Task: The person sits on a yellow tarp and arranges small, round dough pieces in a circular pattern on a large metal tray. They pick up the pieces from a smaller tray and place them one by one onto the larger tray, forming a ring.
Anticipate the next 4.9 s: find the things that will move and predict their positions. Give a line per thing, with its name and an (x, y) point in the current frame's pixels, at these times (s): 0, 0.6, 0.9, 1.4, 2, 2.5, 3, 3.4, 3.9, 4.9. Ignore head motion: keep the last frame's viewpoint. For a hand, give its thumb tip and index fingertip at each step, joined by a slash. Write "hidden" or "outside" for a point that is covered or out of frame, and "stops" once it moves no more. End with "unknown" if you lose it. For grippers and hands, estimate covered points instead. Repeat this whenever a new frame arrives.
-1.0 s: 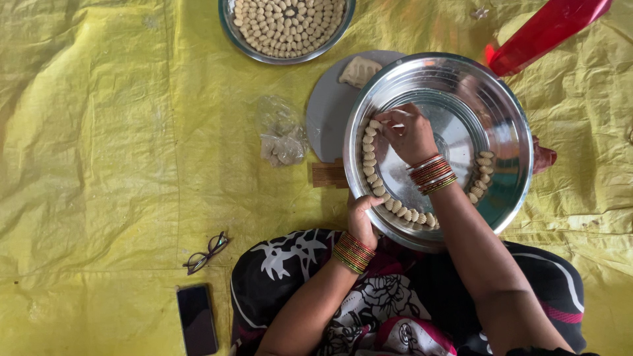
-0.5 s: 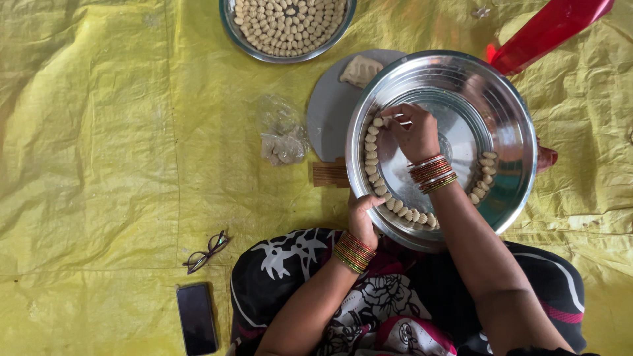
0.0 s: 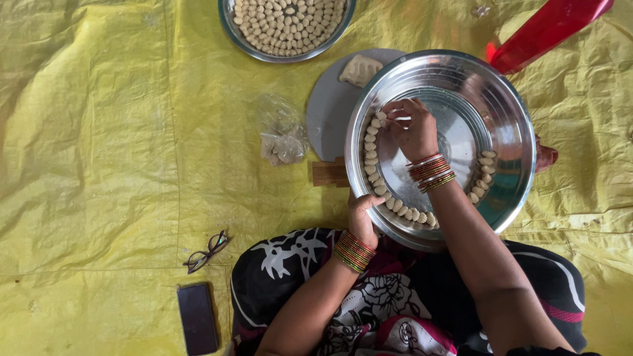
large round steel tray: (440, 148) (440, 148) (439, 148) (438, 149) (419, 139) (417, 154) (539, 173) (564, 180) (296, 144) (206, 175)
small oval dough piece: (381, 116) (378, 115) (377, 116) (376, 116) (355, 114) (348, 124) (469, 128) (490, 124) (238, 116) (164, 158)
left hand: (379, 198)/(377, 179) (378, 198)/(375, 177) (377, 198)/(374, 179) (376, 197)/(373, 179) (359, 188)/(357, 171) (327, 183)/(331, 166) (305, 200)/(310, 178) (231, 208)/(220, 193) (246, 226)/(243, 208) (246, 225)/(238, 214)
right hand: (390, 124)/(386, 110) (385, 122)/(384, 108) (382, 126)/(380, 108) (383, 127)/(379, 104) (514, 99)/(533, 76) (499, 139)/(498, 136) (609, 185)/(613, 191) (622, 191)/(629, 192) (382, 136)/(386, 127) (275, 172)/(284, 160)

